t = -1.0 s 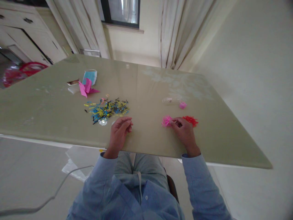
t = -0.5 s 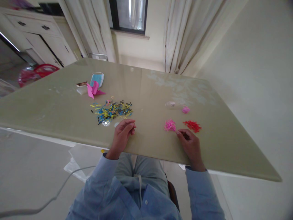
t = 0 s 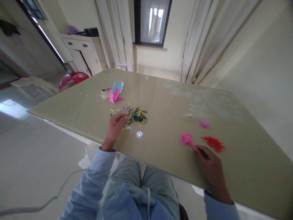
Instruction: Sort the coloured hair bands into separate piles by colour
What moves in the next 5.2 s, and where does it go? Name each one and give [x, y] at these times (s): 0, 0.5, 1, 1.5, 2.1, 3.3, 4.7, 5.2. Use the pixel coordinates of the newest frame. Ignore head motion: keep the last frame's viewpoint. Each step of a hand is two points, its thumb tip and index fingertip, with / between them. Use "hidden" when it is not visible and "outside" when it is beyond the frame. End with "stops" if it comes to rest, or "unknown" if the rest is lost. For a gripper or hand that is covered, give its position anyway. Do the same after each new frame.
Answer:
pink hair band: [125, 107] [125, 109] [126, 108] [130, 111] [158, 128] hidden hidden hidden
left hand: [127, 117]/[129, 116] [124, 110]/[125, 111] [124, 109]/[124, 110] [130, 113]/[129, 117] [160, 129]/[158, 131] [164, 136]/[167, 136] [143, 137]/[144, 139] [143, 137]/[144, 139]
right hand: [194, 148]/[193, 148] [194, 148]/[194, 149] [194, 148]/[193, 148] [193, 148]/[193, 148] [194, 147]/[193, 148] [194, 146]/[192, 147] [130, 117]/[130, 118] [132, 117]/[131, 119]

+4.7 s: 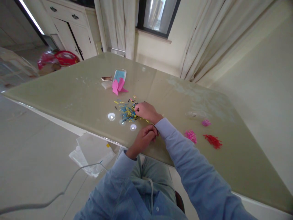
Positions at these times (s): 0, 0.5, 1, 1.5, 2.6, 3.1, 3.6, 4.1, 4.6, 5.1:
pink hair band: hidden hidden hidden hidden [140, 108] [163, 107] [185, 126] [195, 138] hidden hidden
left hand: [155, 134]/[155, 136] [155, 134]/[156, 135] [155, 133]/[155, 135] [155, 133]/[155, 134] [155, 132]/[155, 134] [155, 132]/[156, 134] [156, 132]/[156, 133] [156, 131]/[156, 132] [158, 132]/[157, 133] [155, 127]/[153, 127]
right hand: [137, 112]/[135, 112] [138, 111]/[137, 113] [141, 111]/[139, 113] [137, 112]/[137, 113] [140, 110]/[140, 110] [165, 111]/[164, 110] [185, 130]/[184, 128] [197, 138]/[196, 137] [198, 145]/[196, 145] [200, 145]/[198, 155]

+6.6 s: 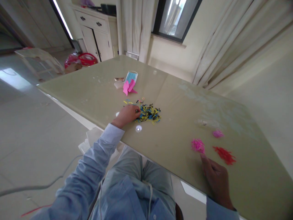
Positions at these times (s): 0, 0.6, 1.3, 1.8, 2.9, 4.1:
left hand: [139, 112]/[139, 113] [141, 110]/[142, 110] [143, 117]/[145, 111] [142, 117]/[144, 118] [139, 114]/[142, 112] [142, 113]/[143, 114]

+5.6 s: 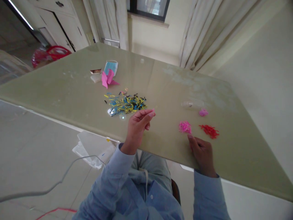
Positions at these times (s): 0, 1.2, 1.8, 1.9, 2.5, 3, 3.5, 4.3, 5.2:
pink hair band: [154, 114] [187, 126] hidden hidden hidden hidden hidden hidden hidden
left hand: [153, 113]/[152, 111] [185, 127]/[188, 125] [147, 122]/[147, 123] [146, 123]/[145, 126] [143, 121]/[143, 125] stops
right hand: [189, 135]/[194, 150] [188, 136]/[194, 149] [186, 132]/[190, 147] [176, 127]/[181, 140] [133, 95]/[131, 97] [134, 98]/[133, 100] [135, 100]/[135, 100] [136, 102]/[137, 104] [137, 100]/[138, 102]

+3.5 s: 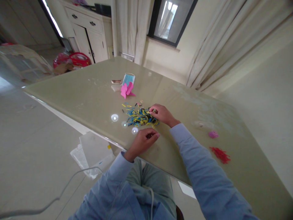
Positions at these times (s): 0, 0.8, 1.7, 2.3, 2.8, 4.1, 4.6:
left hand: [159, 134]/[157, 139] [159, 134]/[157, 138] [160, 134]/[157, 139] [159, 134]/[157, 138] [159, 134]/[157, 138] [151, 116]/[152, 115] [144, 112]/[144, 112]

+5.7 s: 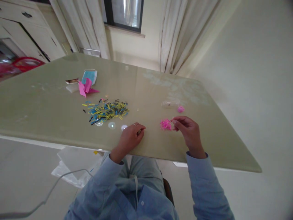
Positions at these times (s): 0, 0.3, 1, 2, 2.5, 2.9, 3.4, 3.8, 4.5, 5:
pink hair band: [103, 100] [103, 100] [103, 100] [106, 101] [108, 101] [109, 102] [107, 105] [126, 119] [143, 119] [168, 123]
left hand: [142, 130]/[145, 130] [141, 129]/[143, 130] [141, 130]/[143, 130] [99, 102]/[104, 100] [105, 102]/[108, 103] [106, 103]/[108, 104] [107, 105]/[107, 107] [125, 118]/[123, 117] [144, 118]/[141, 117] [167, 125]/[170, 125]
right hand: [173, 120]/[174, 119] [172, 123]/[172, 123] [174, 131]/[173, 130] [170, 137]/[169, 139] [168, 136]/[169, 138] [168, 136]/[170, 138] [168, 136]/[169, 138] stops

